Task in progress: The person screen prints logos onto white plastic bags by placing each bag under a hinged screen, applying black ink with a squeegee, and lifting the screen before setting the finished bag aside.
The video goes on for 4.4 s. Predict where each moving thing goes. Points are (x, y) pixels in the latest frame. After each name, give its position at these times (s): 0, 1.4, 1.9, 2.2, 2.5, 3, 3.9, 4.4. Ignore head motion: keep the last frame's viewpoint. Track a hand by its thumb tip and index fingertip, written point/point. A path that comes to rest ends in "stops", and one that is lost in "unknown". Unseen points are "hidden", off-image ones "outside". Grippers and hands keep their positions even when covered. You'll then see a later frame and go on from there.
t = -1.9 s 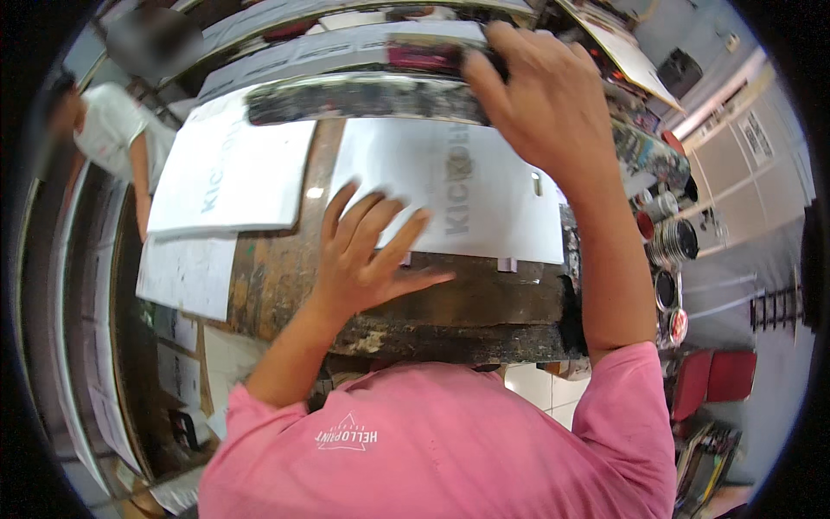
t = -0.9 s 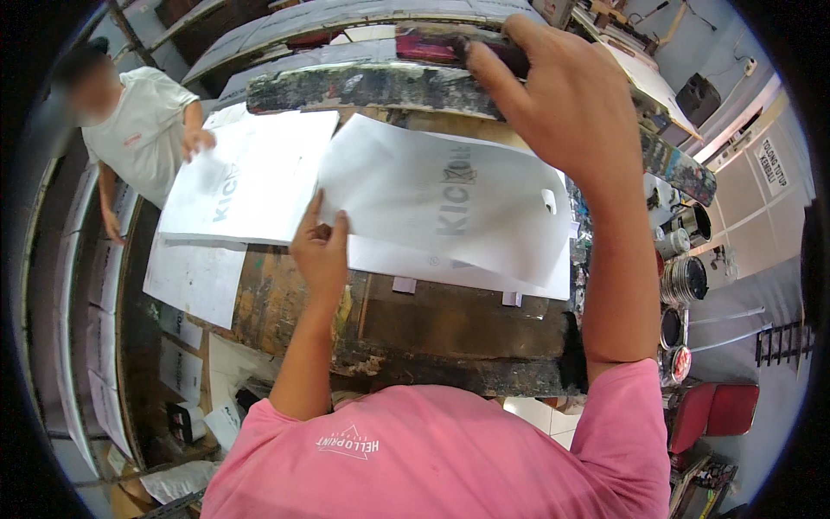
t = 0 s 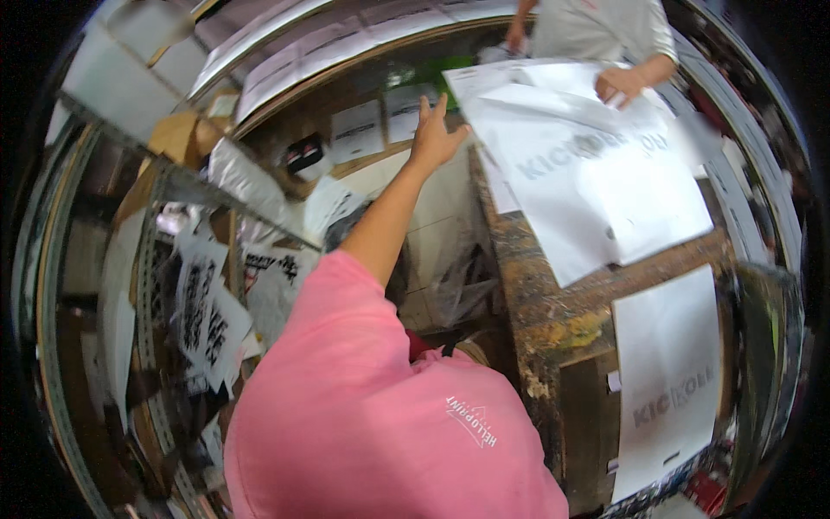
hinged screen printing frame: hidden (757, 364) (751, 367) (758, 360) (765, 353) (766, 392) (766, 406) (769, 409)
test sheet with overlapping black logos: (207, 309) (200, 297) (214, 298) (206, 256) (350, 205) (646, 395) (681, 432) (691, 403)
left hand: (467, 130)/(439, 95) (225, 268)/(210, 265) (189, 282)/(178, 280) (233, 265)/(233, 242) (387, 208)/(412, 177) (566, 418)/(584, 436) (559, 372)/(586, 377) (609, 308)/(645, 340)

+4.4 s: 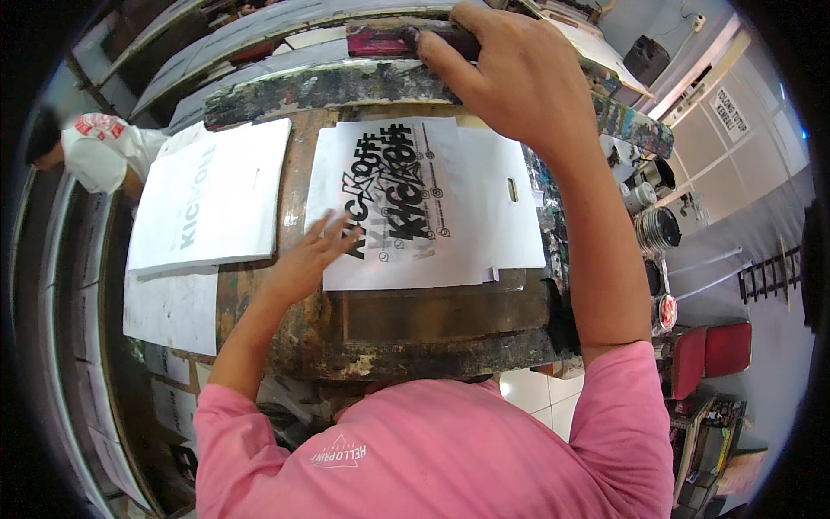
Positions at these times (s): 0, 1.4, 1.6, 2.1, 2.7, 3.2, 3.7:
hinged screen printing frame: (415, 86) (419, 199) (425, 201) (430, 197) (423, 207) (426, 195) (433, 177)
wooden squeegee: (425, 40) (431, 124) (437, 194) (440, 268) (427, 171) (436, 131) (452, 245)
left hand: (315, 264)/(354, 230) (357, 333)/(307, 281) (355, 329)/(307, 278) (354, 318)/(313, 272) (354, 344)/(312, 299) (357, 330)/(307, 277) (325, 275)/(271, 243)
right hand: (427, 41)/(468, 45) (409, 130)/(418, 118) (417, 207)/(418, 187) (418, 276)/(430, 264) (410, 185)/(410, 163) (411, 136)/(425, 132) (428, 256)/(444, 225)

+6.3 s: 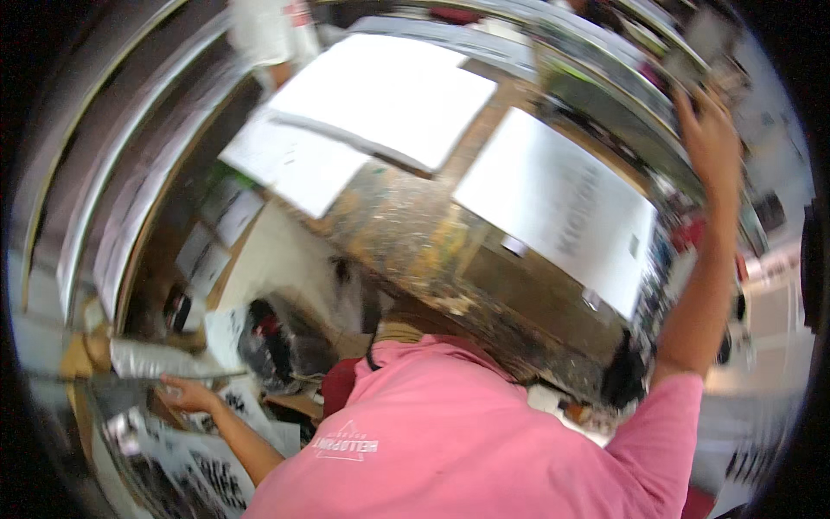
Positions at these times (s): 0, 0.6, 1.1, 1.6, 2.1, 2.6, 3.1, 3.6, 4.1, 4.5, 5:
hinged screen printing frame: (622, 110) (604, 190) (577, 204) (559, 212) (567, 214) (579, 212) (625, 165) (642, 116) (635, 120) (638, 113) (639, 87)
wooden squeegee: (674, 88) (619, 212) (605, 171) (591, 149) (570, 231) (564, 271) (639, 157) (645, 89) (650, 83) (654, 79) (659, 74)
white plastic bag: (558, 208) (558, 208) (558, 208) (558, 208) (558, 208) (558, 208) (558, 208) (558, 208) (558, 208) (558, 208) (587, 192)
left hand: (166, 376)/(167, 381) (481, 150)/(493, 172) (442, 229)/(468, 249) (425, 242)/(458, 268) (429, 239)/(458, 259) (438, 225)/(467, 247) (476, 184)/(530, 170) (518, 286)/(510, 231) (517, 282)/(510, 230) (506, 262)/(488, 207) (542, 185)/(529, 160)
right hand: (693, 107)/(693, 81) (598, 215)/(624, 189) (588, 169)/(591, 156) (575, 143)/(581, 135) (548, 231)/(561, 221) (537, 266)/(556, 255) (628, 156)/(649, 161) (661, 72)/(676, 127) (660, 88)/(674, 138) (656, 76)/(676, 135) (669, 64)/(684, 96)

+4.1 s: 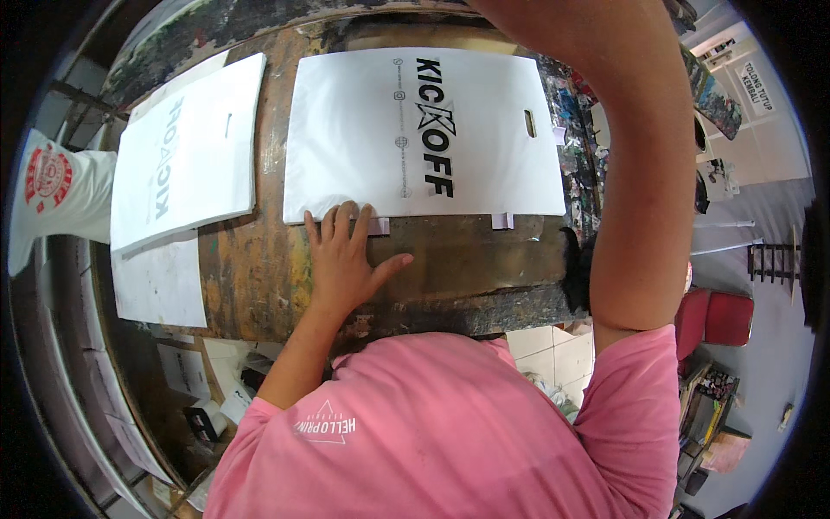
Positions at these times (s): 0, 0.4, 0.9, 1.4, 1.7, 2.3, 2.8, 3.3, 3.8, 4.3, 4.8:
hinged screen printing frame: (350, 13) outside outside outside outside (363, 114) (423, 136) (424, 137) (425, 132) (439, 110) outside
wooden squeegee: outside outside outside outside outside (436, 158) (439, 196) (423, 31) (432, 126) (441, 93) (446, 161)
white plastic bag: (421, 132) (421, 132) (406, 103) (267, 200) (188, 220) (168, 247) stops
left hand: (406, 259)/(363, 208) (383, 243)/(327, 198) (351, 154)/(321, 132) (169, 244)/(153, 229) (133, 289)/(117, 279) (219, 265)/(309, 195) (278, 290)/(341, 271) (274, 305)/(331, 274) (268, 304)/(331, 275) (189, 307)/(274, 185) (387, 243)/(335, 199)

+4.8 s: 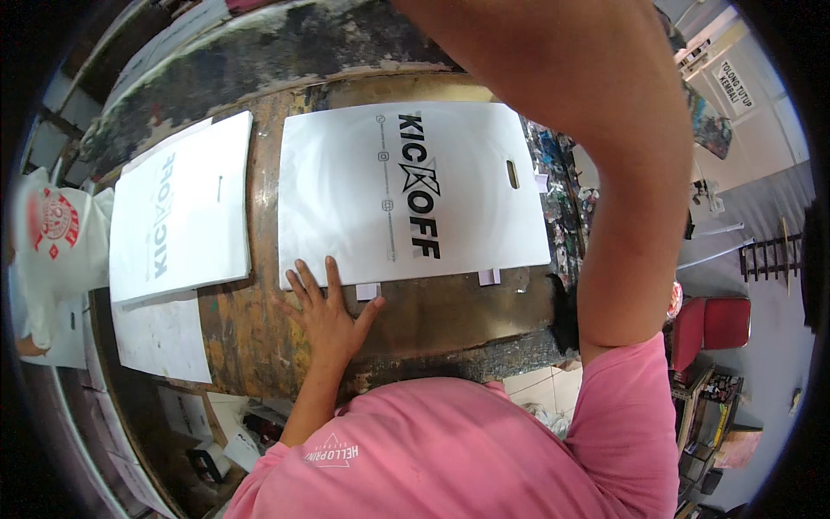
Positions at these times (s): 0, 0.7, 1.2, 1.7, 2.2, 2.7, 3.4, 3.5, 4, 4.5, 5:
hinged screen printing frame: (350, 45) (412, 201) (412, 192) (412, 197) (422, 187) (392, 126) (369, 20) (367, 11) (300, 80) (343, 157) (409, 191)
wooden squeegee: (429, 240) (436, 285) (415, 203) (396, 82) (442, 279) (374, 49) (401, 11) (404, 7) outside (433, 106) (428, 291)
white plastic bag: (412, 192) (412, 192) (412, 192) (412, 192) (412, 192) (412, 192) (415, 182) (419, 169) (257, 256) (172, 300) (172, 300)
left hand: (379, 301)/(325, 259) (235, 360)/(313, 316) (278, 359)/(335, 340) (272, 373)/(325, 334) (268, 359)/(325, 333) (356, 287)/(305, 245) (318, 228)/(315, 199) (298, 219)/(294, 190) (174, 337)/(164, 322) (253, 335)/(239, 273) (282, 341)/(337, 324)
right hand: outside/(466, 13) (420, 302)/(424, 267) (398, 224)/(396, 196) (372, 92)/(383, 81) (411, 288)/(428, 257) (381, 52)/(446, 41) outside outside outside (454, 133)/(472, 42) (415, 308)/(410, 275)

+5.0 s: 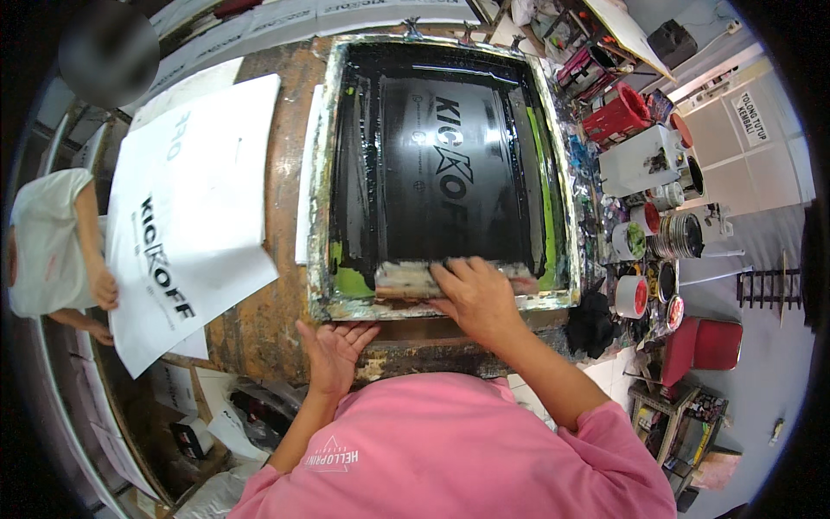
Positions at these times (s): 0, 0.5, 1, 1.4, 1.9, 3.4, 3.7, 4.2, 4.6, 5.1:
hinged screen printing frame: (444, 175) (438, 180) (442, 186) (464, 195) (448, 96) (385, 99) (451, 182) (436, 181) (433, 185) (457, 180)
wooden squeegee: (454, 280) (443, 78) (447, 129) (475, 288) hidden (521, 53) (466, 287) (442, 151) (437, 69) (471, 288)
white plastic bag: (469, 225) (469, 225) (469, 225) (469, 225) (469, 225) (199, 300) (208, 276) stops
left hand: (292, 320)/(350, 306) (280, 344)/(337, 327) (276, 340)/(340, 315) (259, 340)/(329, 306) (388, 281)/(334, 234) (251, 292)/(222, 236) (286, 316)/(355, 292) (298, 338)/(346, 312) (295, 347)/(343, 314) (287, 332)/(353, 309)
right hand: (438, 297)/(438, 261) (418, 84)/(430, 75) (419, 135)/(433, 121) (456, 293)/(480, 265) outside/(567, 57) (550, 81)/(595, 1) (450, 303)/(455, 275) (421, 166)/(427, 143) (408, 72)/(421, 64) (440, 295)/(459, 266)

